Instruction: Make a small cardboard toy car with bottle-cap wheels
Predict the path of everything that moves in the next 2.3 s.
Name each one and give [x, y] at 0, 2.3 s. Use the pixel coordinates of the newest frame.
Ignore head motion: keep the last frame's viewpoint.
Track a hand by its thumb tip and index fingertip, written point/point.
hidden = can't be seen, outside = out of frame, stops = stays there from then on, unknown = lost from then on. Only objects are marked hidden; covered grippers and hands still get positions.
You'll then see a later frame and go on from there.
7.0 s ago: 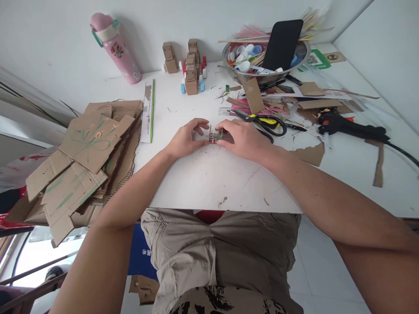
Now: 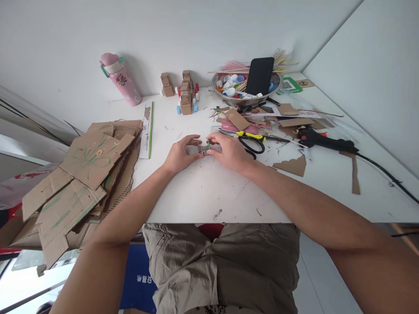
black hot glue gun: [323, 140] [282, 114]
left hand: [204, 156]/[200, 139] [203, 147]/[201, 138]
right hand: [204, 151]/[200, 143] [258, 123]/[264, 122]

